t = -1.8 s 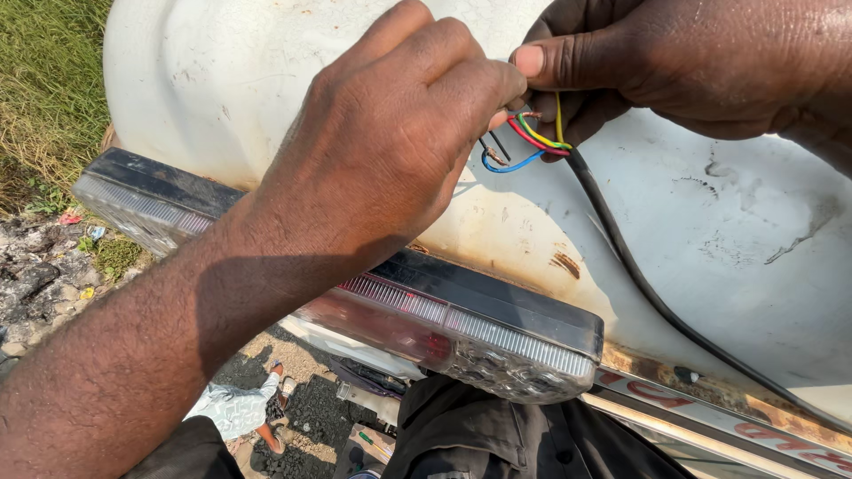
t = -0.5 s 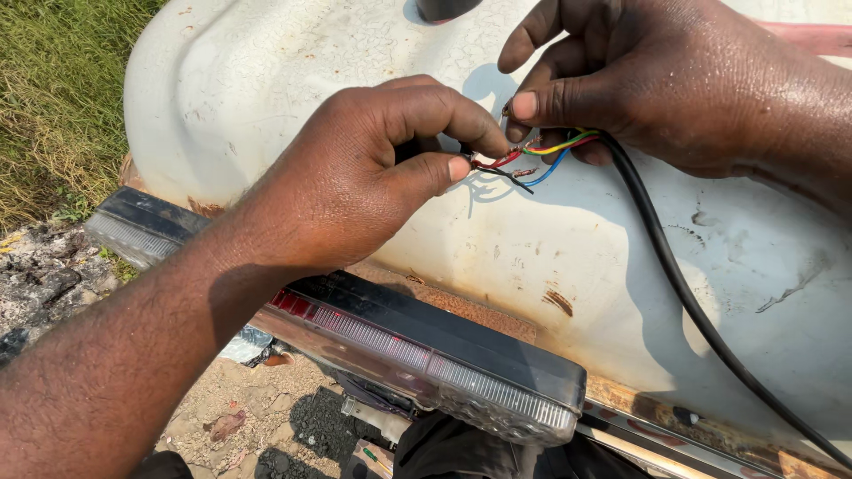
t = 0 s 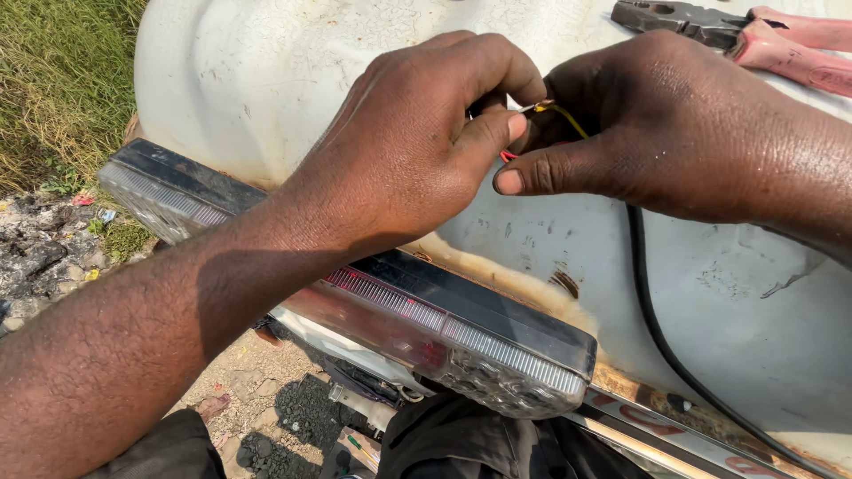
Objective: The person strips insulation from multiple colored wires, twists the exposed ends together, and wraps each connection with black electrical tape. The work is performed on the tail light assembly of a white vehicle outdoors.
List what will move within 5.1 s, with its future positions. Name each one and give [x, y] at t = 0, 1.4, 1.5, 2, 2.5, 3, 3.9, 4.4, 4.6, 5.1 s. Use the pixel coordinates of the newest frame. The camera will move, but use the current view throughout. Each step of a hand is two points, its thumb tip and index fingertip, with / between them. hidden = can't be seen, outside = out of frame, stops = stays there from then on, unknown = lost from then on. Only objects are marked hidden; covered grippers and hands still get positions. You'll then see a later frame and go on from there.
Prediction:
black cable with colored wires: [586, 136] [564, 188] [558, 175] [566, 164] [555, 172] [548, 176] [549, 177] [557, 184] stops
black tape roll with red core: outside outside outside outside outside outside [515, 209] [531, 404] [502, 386] [515, 273]
left hand: [513, 115]/[527, 95] [474, 156]/[514, 43] [471, 144]/[515, 43] [491, 147]/[493, 49] outside outside outside/[569, 477] [471, 384]/[524, 415] [504, 347]/[530, 377] [514, 332]/[515, 249]
right hand: [540, 187]/[558, 140] [536, 133]/[556, 147] [528, 130]/[539, 131] [533, 114]/[500, 122] [514, 122]/[496, 141] [513, 116]/[490, 142] [528, 116]/[515, 113] [558, 199]/[472, 115] [612, 449]/[535, 384] [546, 387]/[488, 368]

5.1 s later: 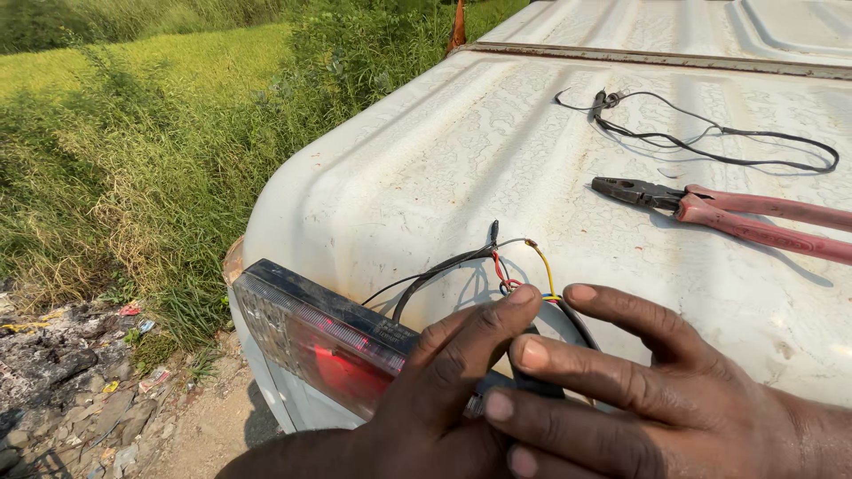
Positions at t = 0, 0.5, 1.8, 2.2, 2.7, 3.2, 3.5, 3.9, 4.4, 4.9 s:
black cable with colored wires: [556, 301] [556, 301] [556, 301] [556, 301] [556, 301] [559, 302] [567, 302] [562, 316] [567, 318] [574, 315]
black tape roll with red core: [530, 366] [493, 306] [532, 158] stops
strip of black tape: hidden [565, 432] [744, 460] [636, 421] [583, 391] [470, 283] [480, 290] [475, 309] [497, 310] [505, 291]
left hand: [532, 418]/[528, 346] [513, 352]/[483, 331] [612, 196]/[645, 127] outside outside [480, 266]/[472, 279] [512, 268]/[490, 289] [524, 267]/[488, 284] [536, 262]/[494, 295] [547, 257]/[500, 283]
right hand: [563, 473]/[511, 445] [553, 394]/[515, 339] [672, 385]/[648, 313] [589, 347]/[542, 304] [578, 343]/[534, 294] [539, 237]/[536, 245] [560, 229]/[545, 224] [553, 241]/[539, 247] [559, 248]/[560, 260] [581, 245]/[581, 248]

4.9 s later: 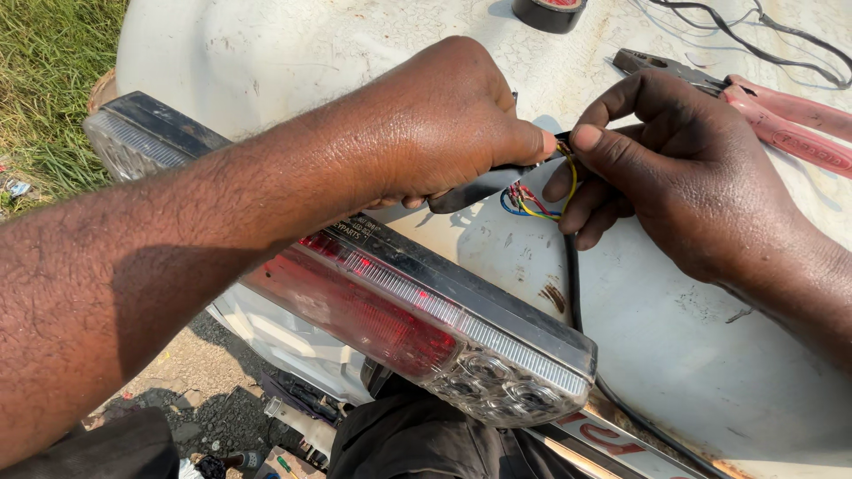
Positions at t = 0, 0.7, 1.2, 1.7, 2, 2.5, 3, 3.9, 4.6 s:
black cable with colored wires: [564, 218] [577, 200] [587, 187] [588, 191] [591, 188] [585, 185] [583, 199] [569, 167] [572, 197]
strip of black tape: [486, 184] [494, 131] [555, 77] [566, 141] [560, 145] [538, 150] [599, 70] [555, 135] [562, 146]
left hand: [550, 145]/[484, 172] [570, 76]/[498, 146] [559, 32]/[537, 82] [534, 117]/[549, 43] [533, 150]/[550, 82] [518, 107]/[538, 68] [549, 118]/[538, 93] [552, 128]/[554, 136] [531, 136]/[534, 127]
right hand: [587, 135]/[581, 141] [573, 162]/[599, 145] [577, 135]/[562, 101] [568, 161]/[574, 125] [588, 141]/[585, 125] [567, 150]/[562, 124] [602, 59]/[584, 73] [570, 139]/[595, 101] [586, 189]/[573, 96]

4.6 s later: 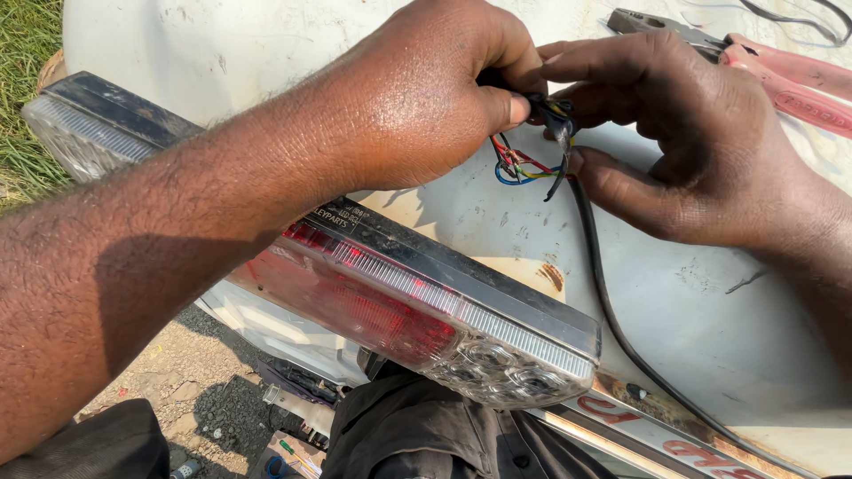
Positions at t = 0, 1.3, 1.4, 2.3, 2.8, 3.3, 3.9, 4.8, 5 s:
black cable with colored wires: [568, 172] [584, 168] [585, 160] [566, 149] [583, 156] [596, 159] [579, 142] [586, 151] [573, 151]
strip of black tape: [556, 117] [641, 93] [649, 33] [555, 123] [610, 93] [578, 105] [564, 110] [554, 85] [547, 90]
left hand: [523, 107]/[526, 98] [537, 83]/[534, 85] [539, 104]/[543, 94] [564, 78]/[557, 86] [556, 96]/[542, 90] [538, 86]/[540, 96] [535, 82]/[529, 86] [506, 63]/[519, 57] [505, 57]/[522, 58]
right hand: [582, 162]/[568, 61] [610, 86]/[614, 77] [612, 46]/[604, 49] [569, 126]/[606, 76] [619, 92]/[610, 89] [559, 85]/[551, 77] [576, 98]/[593, 80] [565, 67]/[553, 90] [556, 112]/[543, 87]

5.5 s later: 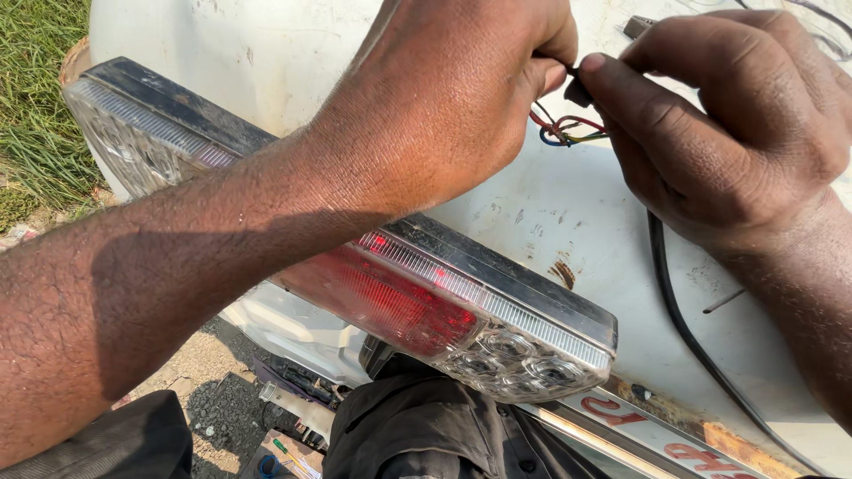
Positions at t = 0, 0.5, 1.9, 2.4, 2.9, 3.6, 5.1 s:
black cable with colored wires: [607, 133] [624, 122] [616, 120] [586, 175] stops
black tape roll with red core: hidden hidden hidden hidden outside hidden [610, 177]
strip of black tape: [578, 89] hidden [565, 38] [574, 97] stops
left hand: [567, 69]/[554, 70] [576, 57]/[588, 14] [533, 39]/[534, 36] unknown
right hand: [611, 74]/[601, 67] [603, 24]/[582, 52] [570, 56]/[575, 54] [639, 62]/[650, 46] [739, 33]/[734, 2] [603, 382]/[586, 355] [624, 257]/[743, 183]

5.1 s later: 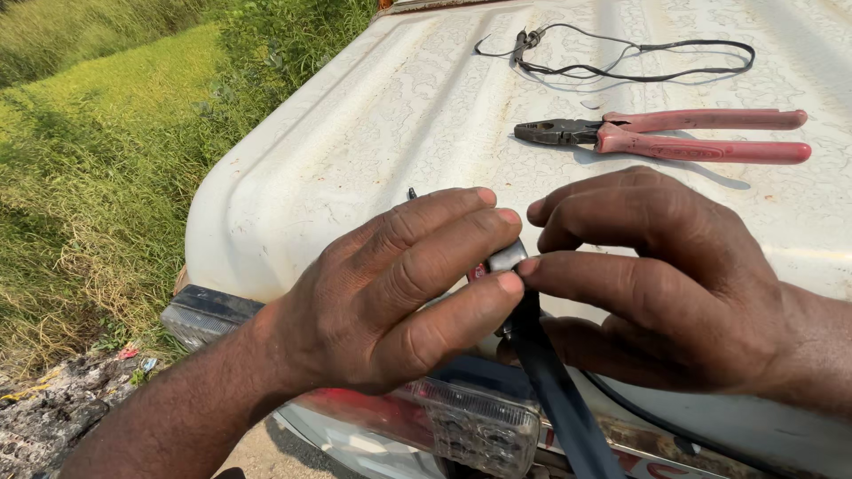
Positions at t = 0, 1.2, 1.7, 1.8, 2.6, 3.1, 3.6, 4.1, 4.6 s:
black cable with colored wires: [496, 261] [496, 261] [496, 261] [496, 261] [502, 261] [509, 256] [527, 232] [515, 207] [521, 207]
black tape roll with red core: [499, 263] [525, 111] [505, 122] stops
strip of black tape: [562, 392] [737, 473] [634, 357] [588, 356] [405, 199] [425, 210] [423, 174] [477, 220] [497, 269]
left hand: [496, 315]/[491, 293] [536, 142]/[523, 90] [577, 429]/[621, 419] [552, 440]/[599, 424] [406, 211]/[417, 202] [424, 204]/[426, 208] [416, 177]/[428, 169] [457, 228]/[459, 219] [471, 277]/[466, 273]
right hand: [541, 320]/[546, 255] [656, 399]/[661, 346] [596, 298]/[559, 235] [568, 292]/[527, 236] [508, 227]/[497, 203] [495, 236]/[477, 226] [503, 205]/[507, 216] [489, 171]/[505, 189] [481, 160]/[502, 180]

